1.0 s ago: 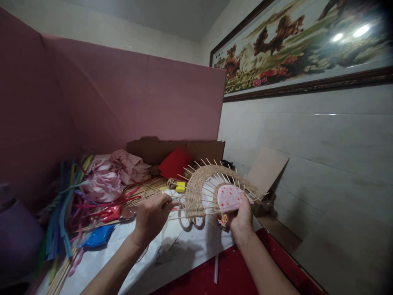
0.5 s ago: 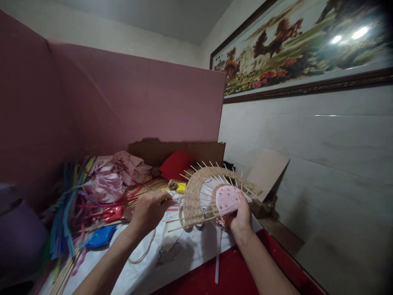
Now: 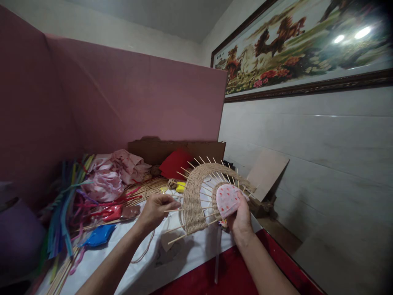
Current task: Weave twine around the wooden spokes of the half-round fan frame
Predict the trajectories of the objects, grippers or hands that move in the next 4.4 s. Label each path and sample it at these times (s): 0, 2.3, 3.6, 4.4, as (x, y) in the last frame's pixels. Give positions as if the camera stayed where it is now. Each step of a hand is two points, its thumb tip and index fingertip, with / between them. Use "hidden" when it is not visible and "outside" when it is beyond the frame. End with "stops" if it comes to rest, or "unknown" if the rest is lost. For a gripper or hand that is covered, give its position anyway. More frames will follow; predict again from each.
half-round woven fan frame with pink dotted center: (213, 191) (206, 200) (200, 209) (201, 209)
strand of jute twine: (177, 206) (172, 197) (166, 198) (169, 197)
left hand: (181, 204)/(178, 211) (171, 197)/(169, 199) (165, 195)/(164, 198) (169, 196)/(167, 201)
right hand: (238, 192)/(231, 187) (229, 191)/(223, 188) (219, 194)/(213, 193) (220, 194)/(213, 192)

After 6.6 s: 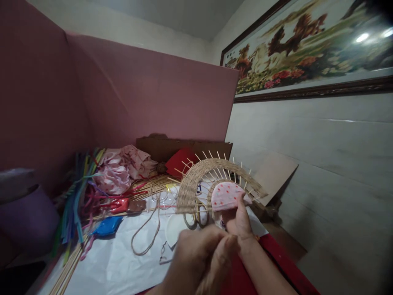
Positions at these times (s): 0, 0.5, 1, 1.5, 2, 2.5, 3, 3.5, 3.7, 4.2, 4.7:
half-round woven fan frame with pink dotted center: (219, 183) (214, 180) (172, 213) (167, 224) (168, 222) (170, 218) (167, 217) (163, 215) (164, 216) (161, 215) (160, 214)
strand of jute twine: hidden hidden hidden (202, 187) (203, 193) (205, 196) (204, 195) (203, 194) (201, 196) (203, 198) (199, 199)
left hand: (227, 238)/(235, 255) (207, 195)/(210, 193) (154, 196)/(160, 197) (153, 210)/(160, 210) (152, 206)/(157, 204) (154, 207)/(157, 203) (144, 200)/(149, 196) (145, 200)/(151, 202) (142, 197)/(149, 199) (146, 205)/(151, 203) (145, 205)/(149, 205)

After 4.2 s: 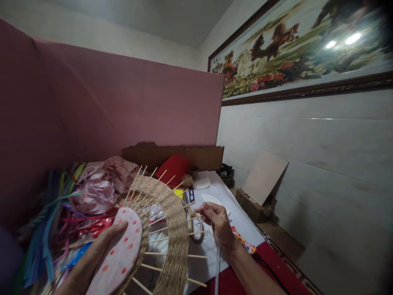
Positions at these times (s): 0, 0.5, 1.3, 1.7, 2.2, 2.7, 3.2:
half-round woven fan frame with pink dotted center: (149, 235) (148, 235) (145, 234) (143, 233) (142, 232) (140, 232) (137, 231)
strand of jute twine: (194, 211) (190, 214) (188, 215) (186, 219) (187, 220) (184, 228) (185, 225)
left hand: (131, 227)/(137, 223) (131, 227)/(135, 225) (126, 224)/(135, 221) (123, 224)/(133, 220) (121, 223)/(128, 218) unknown
right hand: (204, 204)/(198, 214) (196, 215)/(199, 223) (213, 206)/(191, 218) (198, 213)/(188, 223) (192, 223)/(190, 226) (190, 230)/(183, 227) (201, 214)/(191, 227)

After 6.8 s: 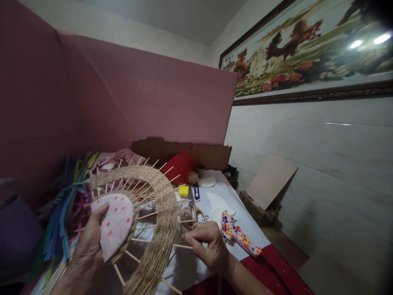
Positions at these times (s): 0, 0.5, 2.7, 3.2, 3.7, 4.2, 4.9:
half-round woven fan frame with pink dotted center: (136, 215) (138, 212) (139, 204) (157, 194) (140, 187) (117, 182) (116, 182)
strand of jute twine: (181, 236) (182, 235) (184, 232) (207, 218) (201, 213) (187, 220) (187, 230)
left hand: (116, 209)/(122, 201) (112, 208)/(118, 204) (123, 208)/(123, 199) (151, 212)/(152, 200) (148, 209)/(149, 195) (133, 210)/(133, 195) (134, 209)/(132, 200)
right hand: (187, 239)/(183, 248) (189, 243)/(181, 241) (188, 239)/(181, 237) (203, 224)/(202, 238) (201, 221)/(194, 221) (195, 229)/(188, 225) (192, 236)/(187, 230)

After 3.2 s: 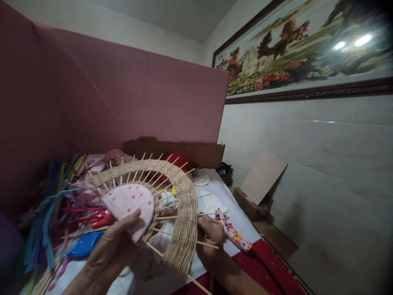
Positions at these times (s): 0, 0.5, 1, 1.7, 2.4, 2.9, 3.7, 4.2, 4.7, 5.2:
half-round woven fan frame with pink dotted center: (147, 197) (130, 190) (105, 185) (103, 186) (117, 166) (128, 166) (125, 169) (126, 170) (129, 171) (140, 176)
strand of jute twine: (198, 218) (192, 213) (179, 222) (178, 231) (187, 216) (190, 213) (183, 217) (184, 219) (184, 219) (187, 214)
left hand: (141, 215)/(143, 202) (138, 212)/(139, 198) (123, 214)/(122, 199) (123, 213)/(121, 204) (139, 188)/(136, 181) (144, 185)/(142, 177) (139, 185)/(138, 177) (140, 186)/(138, 178) (137, 184)/(136, 177) (136, 187)/(138, 180)
right hand: (194, 224)/(193, 238) (192, 222)/(186, 222) (186, 230)/(179, 226) (184, 237)/(178, 232) (190, 226)/(187, 217) (194, 222)/(191, 217) (187, 234)/(182, 227) (190, 236)/(185, 228) (189, 232)/(186, 229) (199, 213)/(196, 214)

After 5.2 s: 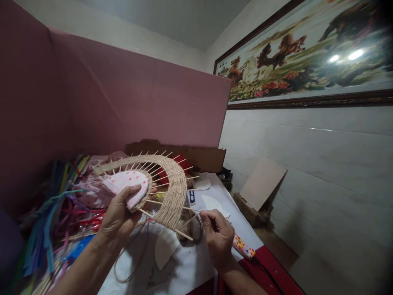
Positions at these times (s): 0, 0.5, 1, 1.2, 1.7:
half-round woven fan frame with pink dotted center: (145, 178) (147, 180) (149, 181) (154, 185) (159, 189)
strand of jute twine: (191, 218) (192, 220) (191, 226) (192, 224) (195, 218)

